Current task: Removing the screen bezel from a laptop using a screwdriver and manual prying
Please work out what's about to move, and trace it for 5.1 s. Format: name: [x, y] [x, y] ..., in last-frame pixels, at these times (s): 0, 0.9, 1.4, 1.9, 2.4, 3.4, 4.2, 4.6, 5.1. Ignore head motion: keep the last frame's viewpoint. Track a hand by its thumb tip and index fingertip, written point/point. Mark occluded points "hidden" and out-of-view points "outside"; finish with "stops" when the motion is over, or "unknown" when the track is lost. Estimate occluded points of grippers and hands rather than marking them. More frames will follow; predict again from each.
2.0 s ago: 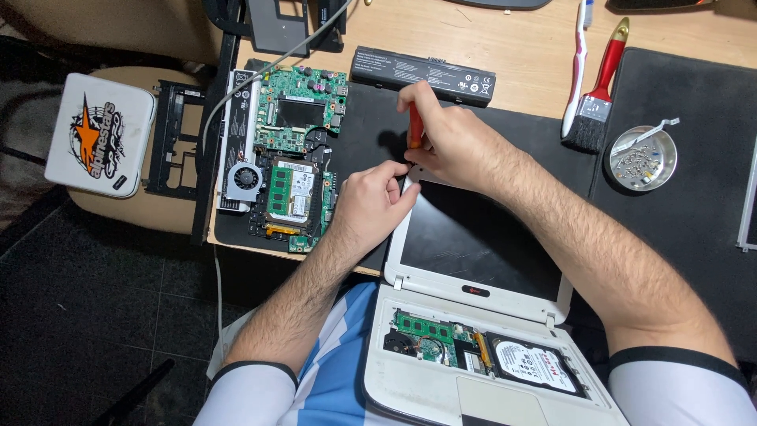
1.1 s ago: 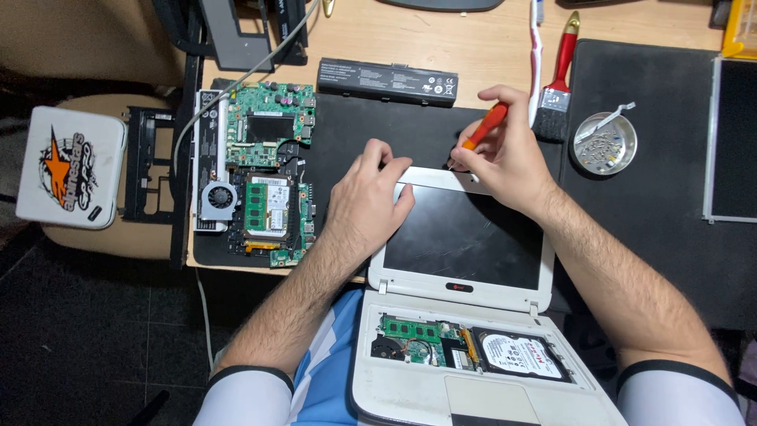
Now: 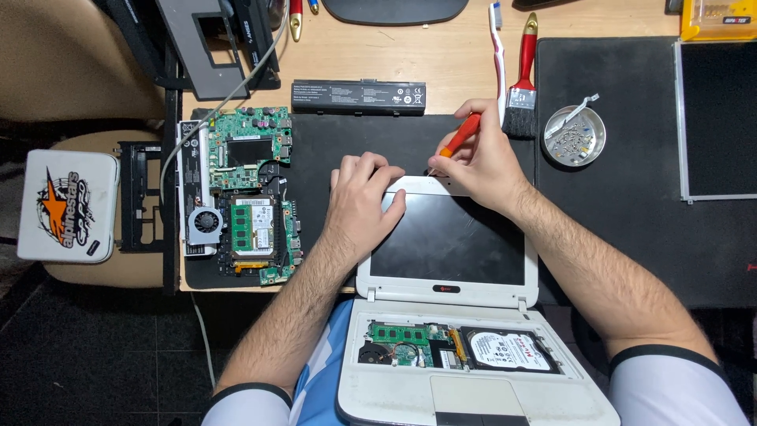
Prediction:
red and orange screwdriver: [454, 142] [499, 141] [516, 154] [491, 172] [517, 148] [508, 156] [525, 150] [527, 156] [513, 150]
left hand: [400, 194]/[400, 178] [414, 196]/[410, 172] [446, 195]/[440, 178] stops
right hand: [435, 160]/[458, 118] [474, 158]/[504, 105] [496, 167]/[524, 121] [487, 174]/[492, 157] [498, 168]/[518, 123] [496, 171]/[505, 134] [503, 170]/[529, 127] [502, 169]/[530, 131] [488, 166]/[518, 126]

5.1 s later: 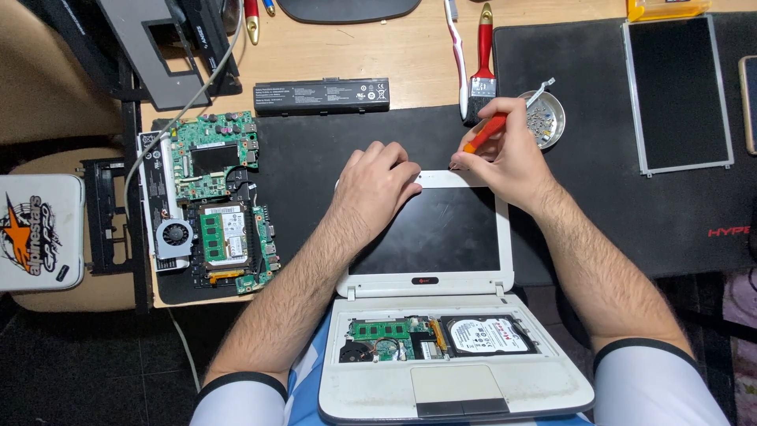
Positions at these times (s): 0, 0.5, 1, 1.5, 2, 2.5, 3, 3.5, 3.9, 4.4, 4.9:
red and orange screwdriver: [479, 138] [457, 147] [473, 130] [474, 162] [465, 137] [553, 135] [569, 192] [566, 195] [563, 200] [580, 217] [560, 237]
left hand: [422, 185]/[412, 173] [422, 185]/[412, 175] [419, 187]/[412, 175] [420, 186]/[414, 174] [424, 190]/[415, 175] [428, 193]/[413, 173] [478, 186]/[479, 166] [482, 199]/[487, 171] [482, 199]/[487, 172] [483, 201]/[493, 173] [483, 199]/[502, 172]
right hand: [457, 156]/[482, 114] [454, 165]/[455, 127] [459, 159]/[469, 103] [458, 165]/[480, 145] [455, 157]/[462, 115] [518, 144]/[571, 99] [539, 189]/[589, 173] [543, 189]/[585, 180] [536, 192]/[575, 186] [556, 207]/[595, 202] [529, 227]/[565, 223]

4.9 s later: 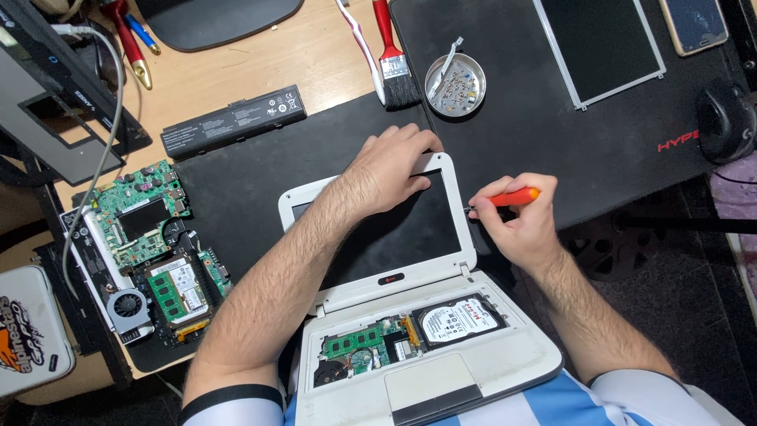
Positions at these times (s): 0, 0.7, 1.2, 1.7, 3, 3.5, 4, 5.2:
red and orange screwdriver: [506, 200] [515, 185] [513, 183] [499, 180] [489, 157] [481, 179] [490, 202] [532, 193]
white screen bezel: [377, 231] [376, 230] [372, 230] [373, 231] [369, 231] [370, 230] [377, 230] [411, 262]
white laptop: [394, 296] [394, 298] [392, 298] [392, 298] [387, 300] [390, 300] [401, 303] [375, 316]
left hand: [425, 182]/[436, 149] [408, 186]/[387, 156] [330, 200]/[298, 191] [329, 185]/[291, 190] [299, 205]/[268, 210] [297, 247]/[278, 250] [318, 294]/[305, 267] [269, 274]/[270, 282]
right hand: [476, 197]/[507, 185] [490, 185]/[517, 157] [489, 186]/[511, 163] [486, 177]/[485, 180] [456, 183]/[470, 171] [456, 211]/[468, 193] [466, 243]/[480, 211] [469, 200]/[511, 191]

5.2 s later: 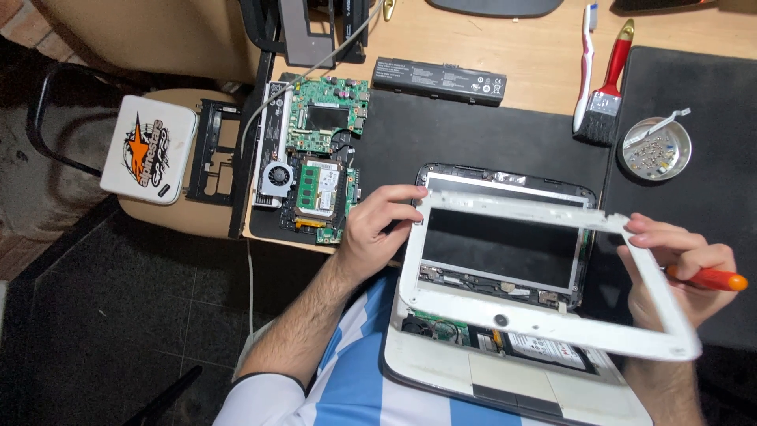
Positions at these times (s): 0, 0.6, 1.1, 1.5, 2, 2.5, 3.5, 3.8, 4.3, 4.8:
red and orange screwdriver: [704, 278] [656, 221] [646, 206] [620, 196] [471, 81] [508, 55] [576, 144] [562, 147] [539, 148] [541, 123]
white screen bezel: [544, 272] [510, 147] [489, 164] [475, 159] [484, 163] [483, 134] [489, 71] [489, 69] [488, 66] [489, 74]
black laptop battery: [439, 82] [439, 82] [439, 82] [439, 82] [437, 79] [473, 50] [521, 117] [510, 120] [478, 126] [450, 105]
left hand: [415, 212]/[418, 218] [406, 185]/[401, 152] [405, 204]/[397, 169] [414, 208]/[409, 180] [440, 220]/[443, 200] [440, 187]/[444, 168] [493, 173]/[474, 138] [483, 162]/[466, 135] [467, 146]/[457, 99] [439, 139]/[417, 109]
right hand: [624, 252]/[677, 265] [595, 215]/[643, 217] [587, 214]/[626, 207] [561, 215]/[581, 197] [470, 111]/[471, 66] [500, 73]/[511, 51] [550, 144]/[568, 153] [541, 148]/[558, 157] [521, 146]/[538, 143] [522, 134]/[537, 123]

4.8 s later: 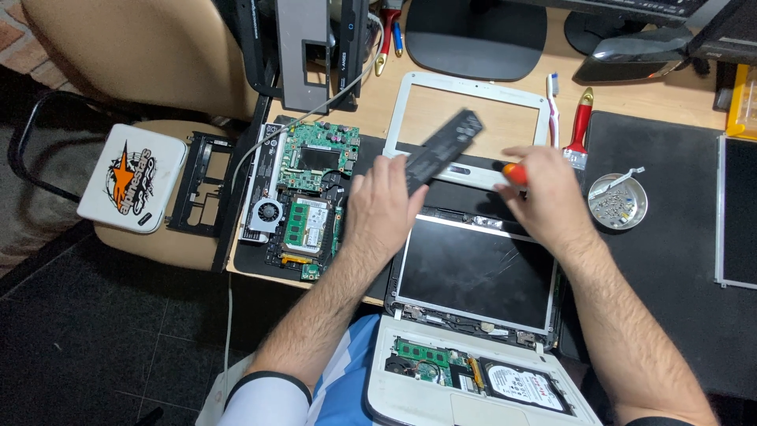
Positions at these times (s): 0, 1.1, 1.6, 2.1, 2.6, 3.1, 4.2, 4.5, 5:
red and orange screwdriver: [516, 175] [506, 190] [504, 192] [498, 193] [494, 190] [501, 191] [611, 249] [612, 249] [599, 239]
black laptop battery: [434, 156] [389, 126] [387, 129] [382, 117] stops
left hand: [424, 186]/[404, 158] [383, 192]/[387, 147] [383, 197]/[395, 171] [377, 182]/[389, 155] [377, 174]/[388, 153] [439, 211]/[431, 183] [407, 231]/[419, 223] stops
right hand: [498, 184]/[512, 175] [508, 198]/[509, 182] [508, 197]/[508, 184] [504, 199]/[502, 188] [500, 188]/[501, 184] [506, 192]/[506, 187] [586, 234]/[625, 225] [587, 236]/[623, 229] [596, 241]/[588, 219]

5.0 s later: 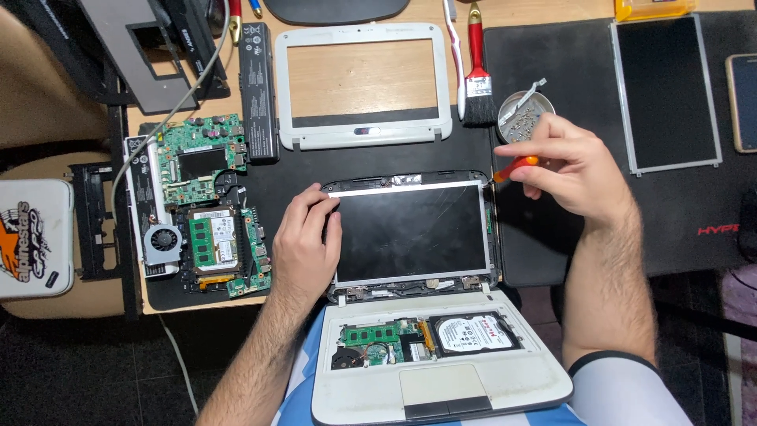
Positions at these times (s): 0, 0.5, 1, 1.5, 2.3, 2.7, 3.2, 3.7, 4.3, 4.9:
red and orange screwdriver: [516, 168] [514, 164] [521, 170] [520, 169] [529, 143] [588, 107] [572, 109] [332, 157] [332, 162] [316, 186]
left hand: [332, 214]/[336, 202] [339, 217]/[337, 201] [339, 218]/[337, 202] [339, 217]/[337, 201] [341, 217]/[340, 201] [341, 214]/[339, 200] [322, 214]/[326, 187] [324, 217]/[302, 184] [324, 217]/[304, 185] [325, 217]/[312, 191]
right hand: [513, 171]/[500, 150] [531, 152]/[520, 151] [535, 161]/[514, 147] [522, 174]/[530, 159] [550, 133]/[536, 121] [561, 105]/[565, 105] [545, 106]/[543, 113] [328, 179]/[318, 135] [326, 178]/[322, 142] [315, 186]/[293, 171]

